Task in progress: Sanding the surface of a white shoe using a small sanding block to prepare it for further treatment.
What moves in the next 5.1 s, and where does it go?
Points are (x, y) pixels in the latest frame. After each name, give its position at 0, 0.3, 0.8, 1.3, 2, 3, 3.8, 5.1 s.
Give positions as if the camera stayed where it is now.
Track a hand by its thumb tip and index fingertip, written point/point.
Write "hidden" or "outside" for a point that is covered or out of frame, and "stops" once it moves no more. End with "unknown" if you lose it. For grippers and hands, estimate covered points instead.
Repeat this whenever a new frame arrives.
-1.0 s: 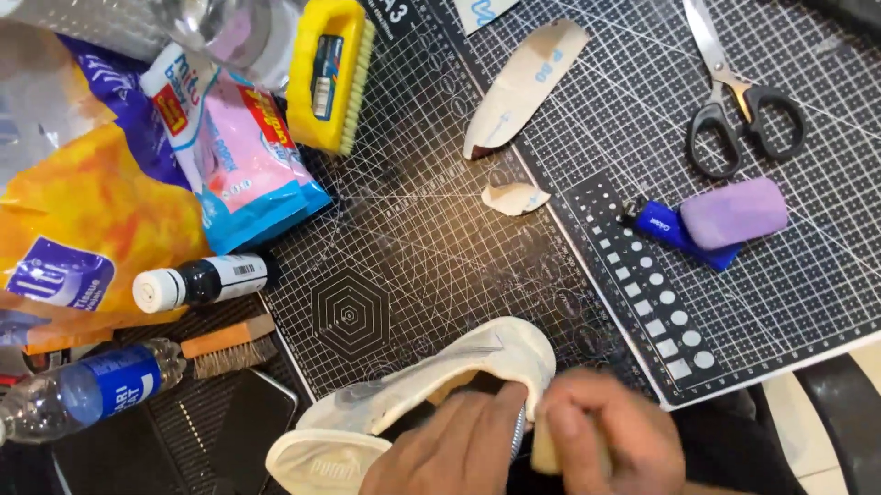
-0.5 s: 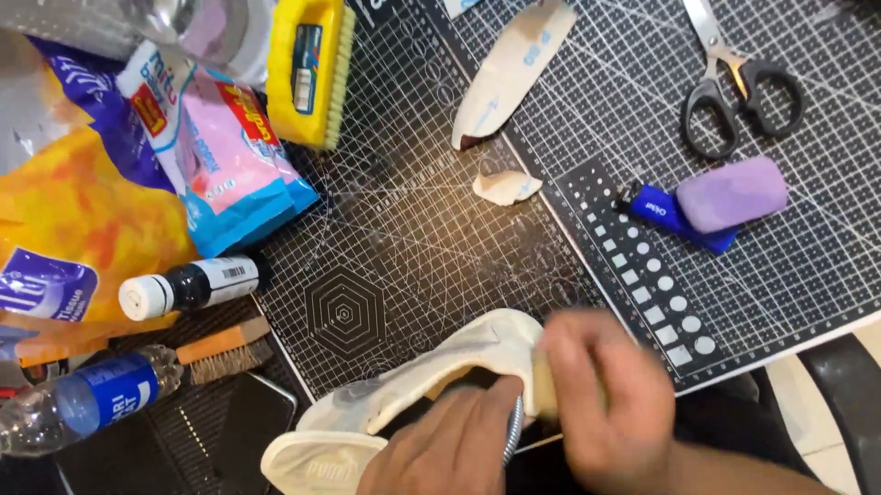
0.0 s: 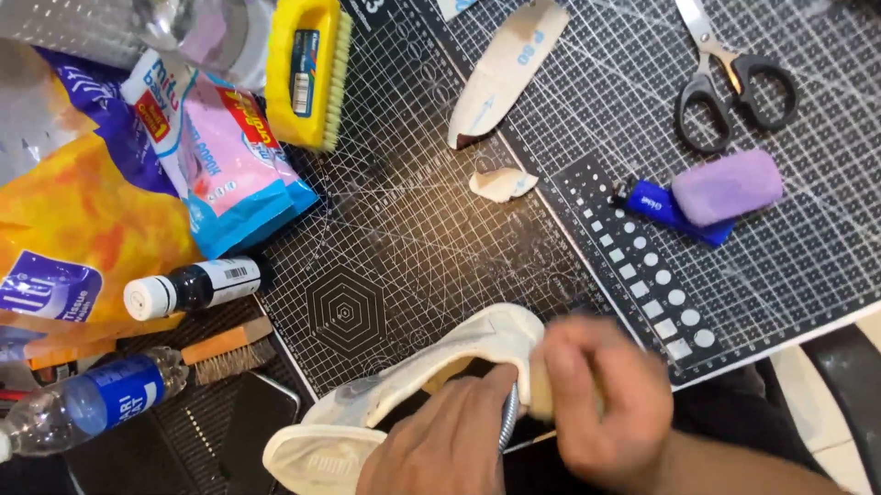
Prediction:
white Puma shoe: (410, 392) (417, 392) (421, 394) (425, 389) (443, 364) (428, 365) (434, 410) (383, 414)
small tan sanding block: (542, 388) (546, 394) (549, 403) (575, 379) (578, 344) (573, 337) (597, 408) (499, 385)
left hand: (481, 396)/(510, 366) (505, 431)/(515, 368) (494, 427)/(514, 364) (498, 447)/(517, 364) (546, 382)/(526, 348) (556, 385)/(539, 399) (553, 408)/(556, 411) (520, 439)/(520, 423)
right hand: (560, 350)/(547, 354) (564, 358)/(554, 361) (573, 386)/(556, 375) (580, 342)/(558, 346) (568, 293)/(566, 325) (560, 282)/(559, 322) (564, 373)/(566, 383) (466, 348)/(482, 366)

